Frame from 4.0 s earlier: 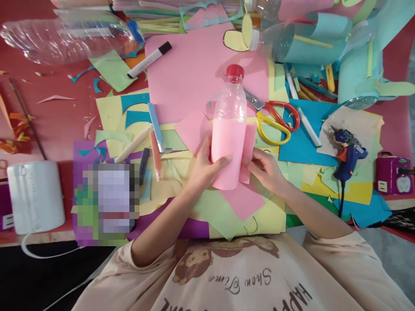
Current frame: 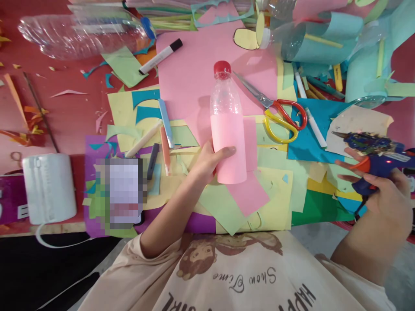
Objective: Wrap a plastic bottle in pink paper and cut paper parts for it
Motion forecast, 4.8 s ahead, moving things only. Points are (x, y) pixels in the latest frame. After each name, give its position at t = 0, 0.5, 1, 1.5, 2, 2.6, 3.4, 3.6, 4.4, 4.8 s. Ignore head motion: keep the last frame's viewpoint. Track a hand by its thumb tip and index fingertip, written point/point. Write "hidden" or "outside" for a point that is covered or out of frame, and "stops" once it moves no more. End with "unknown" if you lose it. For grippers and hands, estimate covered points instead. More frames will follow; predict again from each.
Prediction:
red-capped plastic bottle wrapped in pink paper: (227, 124) (225, 122) (230, 122) (231, 122) (230, 121) (224, 119) (216, 114) (214, 113) (206, 107) (212, 110)
blue hot glue gun: (379, 160) (317, 127) (300, 124) (301, 125) (300, 126) (296, 129) (293, 132) stops
left hand: (236, 149)/(232, 137) (235, 150)/(229, 135) (239, 153)/(230, 134) (240, 154)/(231, 136) (238, 154)/(229, 134) (236, 149)/(228, 135) (229, 144)/(227, 132) (227, 144)/(225, 131) (220, 139)/(217, 129) (223, 143)/(222, 133)
right hand: (359, 175)/(371, 178) (302, 143)/(295, 146) (288, 136)/(286, 145) (286, 135)/(287, 145) (284, 137)/(288, 147) (281, 140)/(286, 150) (278, 144)/(286, 152) (277, 146)/(286, 153) (274, 148)/(281, 152) (275, 146)/(283, 150)

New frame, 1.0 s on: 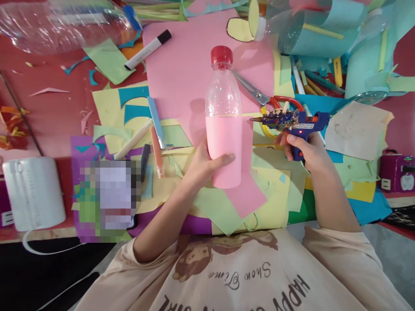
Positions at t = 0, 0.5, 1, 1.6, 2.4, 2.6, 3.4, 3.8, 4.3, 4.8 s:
red-capped plastic bottle wrapped in pink paper: (224, 121) (225, 121) (224, 120) (218, 118) (208, 113) (206, 112) (197, 106) (203, 109) (202, 108) (198, 106)
blue hot glue gun: (298, 124) (298, 124) (296, 126) (293, 129) (290, 132) (288, 132) (285, 135) (288, 134) (292, 133) (289, 134)
left hand: (234, 155)/(225, 133) (235, 156)/(226, 136) (233, 155)/(224, 133) (230, 150)/(223, 135) (222, 145)/(221, 132) (220, 145)/(219, 131) (212, 140)/(210, 129) (216, 145)/(216, 132) (216, 143)/(216, 132) (213, 142)/(214, 132)
right hand: (286, 135)/(284, 144) (284, 135)/(285, 144) (282, 136)/(285, 146) (278, 139)/(284, 150) (275, 144)/(283, 151) (274, 145)/(284, 153) (271, 148)/(278, 152) (271, 146)/(281, 150) stops

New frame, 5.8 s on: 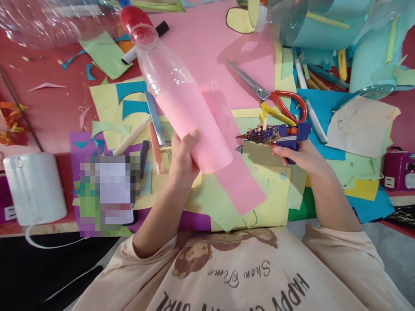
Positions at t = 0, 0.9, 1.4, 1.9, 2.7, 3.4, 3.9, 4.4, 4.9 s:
red-capped plastic bottle wrapped in pink paper: (178, 95) (168, 93) (164, 93) (174, 95) (182, 97) (184, 97) (195, 101) (212, 110) (216, 114)
blue hot glue gun: (283, 136) (282, 137) (299, 130) (353, 159) (356, 162) stops
white marker pen: (316, 122) (316, 122) (316, 122) (316, 122) (316, 119) (279, 98) (247, 116) hidden hidden
left hand: (195, 129)/(198, 121) (186, 126)/(186, 121) (180, 126)/(183, 117) (189, 128)/(188, 115) (196, 132)/(195, 118) (202, 134)/(198, 119) (210, 138)/(210, 127) (221, 144)/(218, 128) (226, 146)/(221, 131)
right hand: (269, 150)/(275, 151) (268, 152)/(275, 150) (280, 148)/(289, 150) (342, 173)/(348, 178) (316, 128)/(319, 129) (280, 105)/(281, 113) (257, 117)/(264, 121) (247, 139)/(252, 149) (241, 145)/(247, 155)

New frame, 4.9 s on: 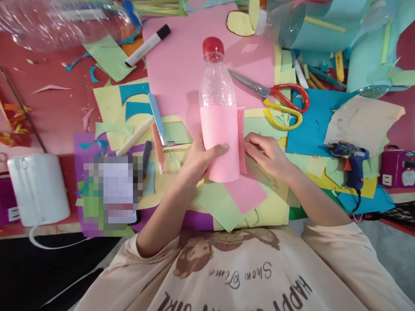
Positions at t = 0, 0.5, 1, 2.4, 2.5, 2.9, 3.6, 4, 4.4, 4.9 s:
red-capped plastic bottle wrapped in pink paper: (219, 114) (221, 115) (218, 115) (237, 126) (229, 118) (217, 110) (210, 111) (221, 122) (218, 132) (229, 119)
left hand: (229, 145)/(222, 131) (231, 146)/(226, 131) (210, 129)/(233, 130) (239, 157)/(232, 124) (232, 150)/(225, 121) (229, 146)/(218, 120) (220, 135)/(213, 120) (231, 149)/(217, 119) (202, 129)/(210, 118) (239, 155)/(227, 113)
right hand: (243, 144)/(249, 154) (240, 146)/(247, 156) (242, 154)/(237, 139) (252, 144)/(247, 114) (249, 145)/(252, 112) (236, 153)/(235, 123) (236, 170)/(229, 122) (235, 159)/(236, 116) (231, 172)/(230, 126) (241, 148)/(241, 117)

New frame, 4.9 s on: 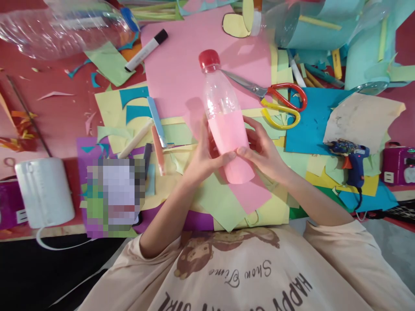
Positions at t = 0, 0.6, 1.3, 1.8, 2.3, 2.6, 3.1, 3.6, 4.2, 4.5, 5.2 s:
red-capped plastic bottle wrapped in pink paper: (226, 120) (192, 98) (212, 97) (198, 80) (206, 77) (148, 40) stops
pink paper strip: (248, 193) (237, 166) (253, 132) (259, 118) (258, 118) (241, 131) (228, 137) (241, 131) (235, 145) (240, 157) (238, 165)
left hand: (237, 155)/(224, 114) (181, 120)/(181, 108) (227, 150)/(209, 110) (170, 132)/(176, 115) (206, 136)/(221, 134) (223, 144)/(218, 118) (224, 143)/(226, 137) (233, 146)/(231, 139) (227, 144)/(224, 131) (233, 145)/(226, 122) (228, 142)/(231, 135)
right hand: (238, 148)/(238, 117) (231, 155)/(232, 143) (266, 120)/(258, 109) (279, 113)/(266, 111) (278, 112)/(268, 107) (260, 127)/(253, 125) (240, 166)/(235, 140) (248, 143)/(258, 149) (250, 140)/(252, 127) (247, 147)/(249, 133) (248, 143)/(250, 131)

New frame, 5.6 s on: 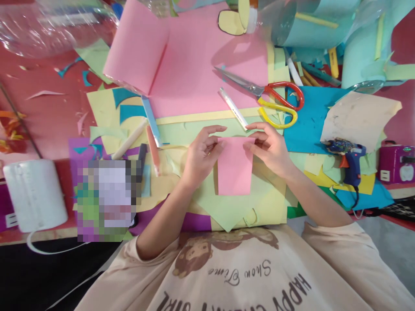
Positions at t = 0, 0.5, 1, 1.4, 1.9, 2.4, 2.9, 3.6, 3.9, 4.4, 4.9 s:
pink paper strip: (235, 166) (234, 166) (232, 171) (237, 168) (245, 130) (242, 128) (248, 124) (248, 122) (250, 120) stops
left hand: (225, 143)/(224, 131) (224, 141)/(228, 137) (228, 146)/(232, 142) (234, 156)/(237, 136) (217, 137)/(204, 121) (208, 130)/(194, 118) (214, 136)/(214, 129) (218, 137)/(213, 122) (218, 140)/(213, 119) (222, 142)/(210, 110) (227, 148)/(213, 111)
right hand: (244, 144)/(246, 130) (245, 145)/(246, 131) (244, 145)/(243, 146) (246, 142)/(250, 150) (283, 117)/(282, 127) (279, 116)/(281, 127) (286, 113)/(282, 123) (286, 111)/(284, 123) (288, 110)/(286, 121) (290, 110)/(285, 120) (290, 108)/(286, 116)

